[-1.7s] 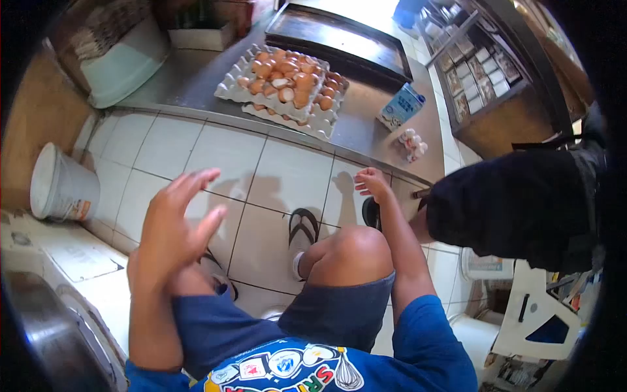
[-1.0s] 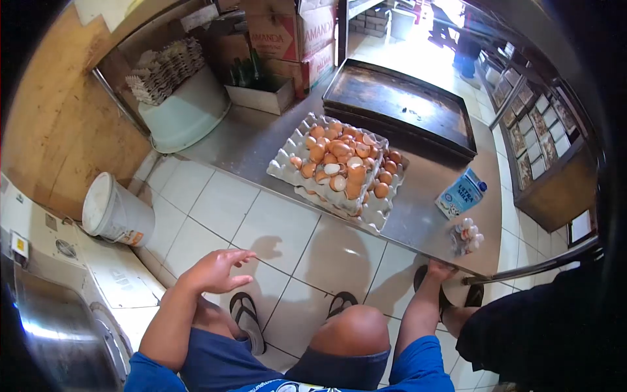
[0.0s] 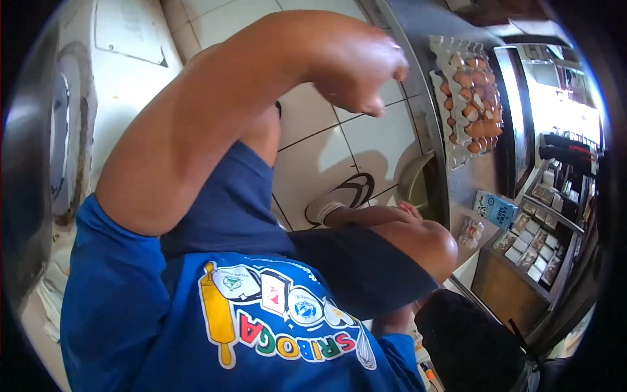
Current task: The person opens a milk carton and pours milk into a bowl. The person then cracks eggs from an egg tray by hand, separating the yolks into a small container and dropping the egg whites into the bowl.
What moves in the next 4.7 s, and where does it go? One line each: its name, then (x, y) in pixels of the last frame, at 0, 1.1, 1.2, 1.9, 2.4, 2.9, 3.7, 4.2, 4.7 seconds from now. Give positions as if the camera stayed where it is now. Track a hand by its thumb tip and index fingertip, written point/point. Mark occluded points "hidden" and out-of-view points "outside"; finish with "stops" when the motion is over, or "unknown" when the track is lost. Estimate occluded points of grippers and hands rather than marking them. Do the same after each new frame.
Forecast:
olive green mixing bowl: (419, 188) (449, 149) (449, 149) (449, 149) (449, 149) (437, 194) (403, 114) (394, 114) (394, 114)
clear plastic container of yolks: hidden hidden hidden hidden (418, 28) (404, 40) (332, 62) (343, 63) (343, 63)
left hand: (364, 105)/(385, 74) (394, 113)/(404, 100) (396, 108)/(407, 94) (411, 83)/(422, 74) (395, 87)/(418, 70) (411, 28)/(429, 14) (307, 54)/(303, 60) (336, 22)/(332, 19) (516, 157)/(538, 116)
right hand: (401, 209)/(399, 194) (409, 110)/(416, 114) (408, 110)/(415, 113) (413, 113)/(418, 119) (347, 85)/(352, 85) (409, 141)/(427, 150) (363, 102)/(370, 94) (489, 95)/(490, 94) (477, 93)/(483, 93)

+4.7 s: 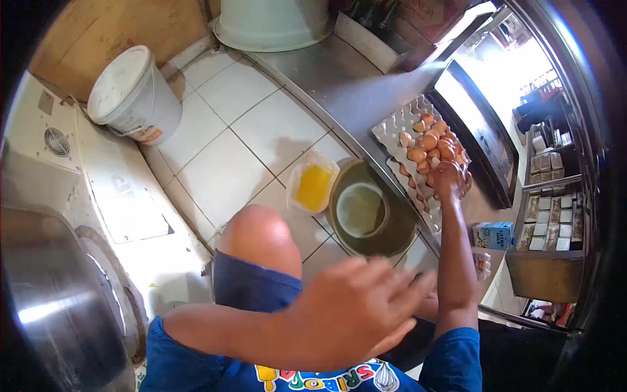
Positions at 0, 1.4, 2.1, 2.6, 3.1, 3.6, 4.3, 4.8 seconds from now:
eggshell half: hidden (329, 180) hidden hidden hidden (313, 193) (346, 180) (362, 216)
left hand: (402, 314)/(426, 272) (360, 289)/(362, 282) (348, 285)/(350, 277) (330, 279)/(337, 267) (331, 280)/(338, 267) (327, 281)/(338, 268) (345, 287)/(353, 274) (359, 284)/(361, 274)
right hand: (427, 166)/(433, 161) (331, 184)/(326, 170) (318, 181)/(314, 176) (315, 181)/(310, 175) (316, 186)/(311, 181) (313, 192)/(307, 185) (344, 190)/(339, 174) (366, 218)/(369, 213)

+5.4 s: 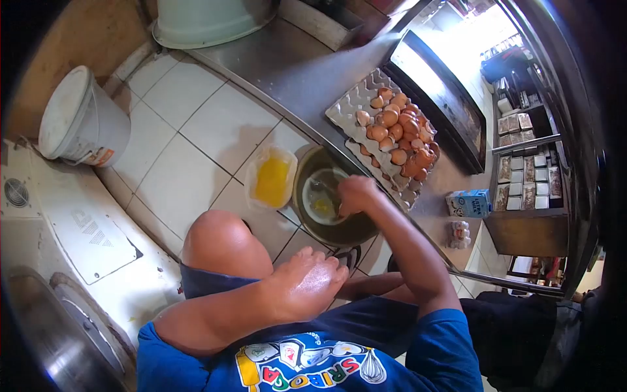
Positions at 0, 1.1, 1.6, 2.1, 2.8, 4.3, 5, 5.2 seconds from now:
blue milk carton: (468, 204) (468, 204) (468, 204) (468, 204) (471, 217) (499, 292) (482, 302) (463, 262)
left hand: (330, 285)/(334, 273) (322, 274)/(331, 250) (338, 289)/(355, 263) (328, 293)/(349, 266) (310, 316)/(299, 311) (383, 367)/(374, 359) (477, 258)/(475, 237) (437, 278)/(449, 253)
right hand: (350, 207)/(353, 197) (331, 195)/(333, 199) (378, 140)/(381, 143) (481, 171)/(486, 169) (477, 222)/(488, 220) (503, 301)/(518, 292) (483, 346)/(515, 333) (447, 318)/(477, 301)

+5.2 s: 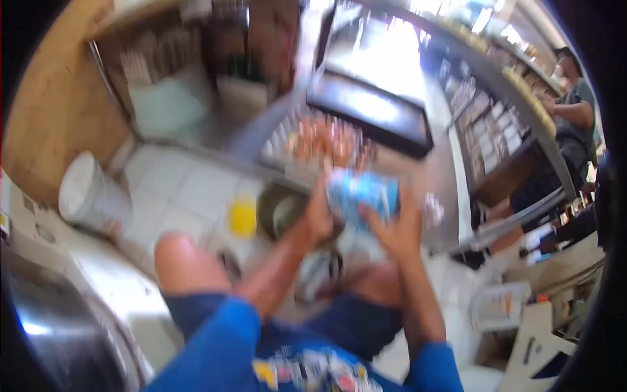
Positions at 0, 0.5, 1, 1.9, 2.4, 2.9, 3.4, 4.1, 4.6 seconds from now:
blue milk carton: (362, 198) (318, 187) (307, 197) (295, 221) (298, 211) (284, 203) (284, 203) (273, 198) (268, 196)
small blue screw cap: hidden hidden hidden hidden hidden hidden (299, 166) (316, 152) (316, 152)
left hand: (335, 216)/(349, 199) (282, 175)/(301, 172) (288, 196)/(305, 196) (295, 219)/(305, 221) (281, 213)/(289, 204) (269, 205)/(280, 198) (293, 227)/(287, 205) (255, 196)/(267, 190) (245, 199)/(261, 191)
right hand: (361, 246)/(387, 220) (339, 167)/(348, 169) (316, 179)/(333, 187) (300, 215)/(309, 208) (313, 218)/(312, 204) (302, 205)/(300, 194) (311, 162)/(309, 153) (274, 172)/(274, 144) (262, 182)/(272, 162)

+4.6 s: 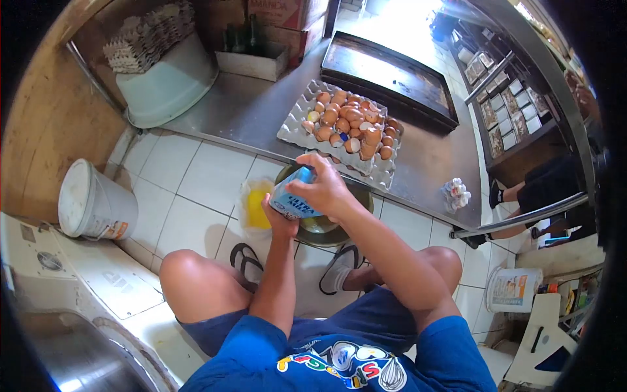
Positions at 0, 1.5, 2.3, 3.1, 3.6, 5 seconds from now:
blue milk carton: (295, 194) (305, 202) (297, 198) (329, 205) (323, 212) (326, 212)
left hand: (266, 196)/(284, 185) (306, 199)/(297, 180) (275, 184)/(288, 183) (315, 175)/(317, 190) (309, 176)/(311, 194) (307, 173)/(315, 187)
right hand: (292, 188)/(301, 161) (306, 212)/(315, 189) (304, 209)/(311, 190) (327, 204)/(334, 195) (320, 204)/(332, 196) (329, 196)/(336, 196)

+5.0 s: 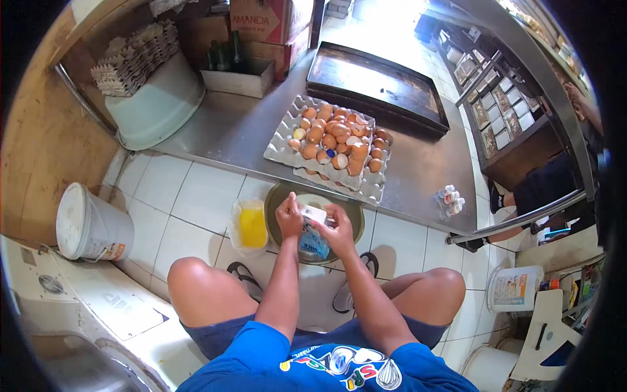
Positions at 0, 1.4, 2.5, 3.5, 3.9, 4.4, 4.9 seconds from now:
blue milk carton: (313, 233) (308, 234) (309, 232) (313, 233) (318, 222) (314, 225) (314, 217)
left hand: (293, 195)/(302, 209) (295, 194)/(299, 205) (285, 193)/(297, 208) (290, 194)/(300, 212) (291, 187)/(303, 200) (297, 196)/(302, 206) (283, 191)/(298, 195)
right hand: (316, 217)/(323, 216) (307, 229)/(316, 225) (309, 235)/(323, 229) (309, 233)/(324, 227) (314, 231)/(333, 220) (313, 239)/(333, 225) (316, 240)/(334, 228)

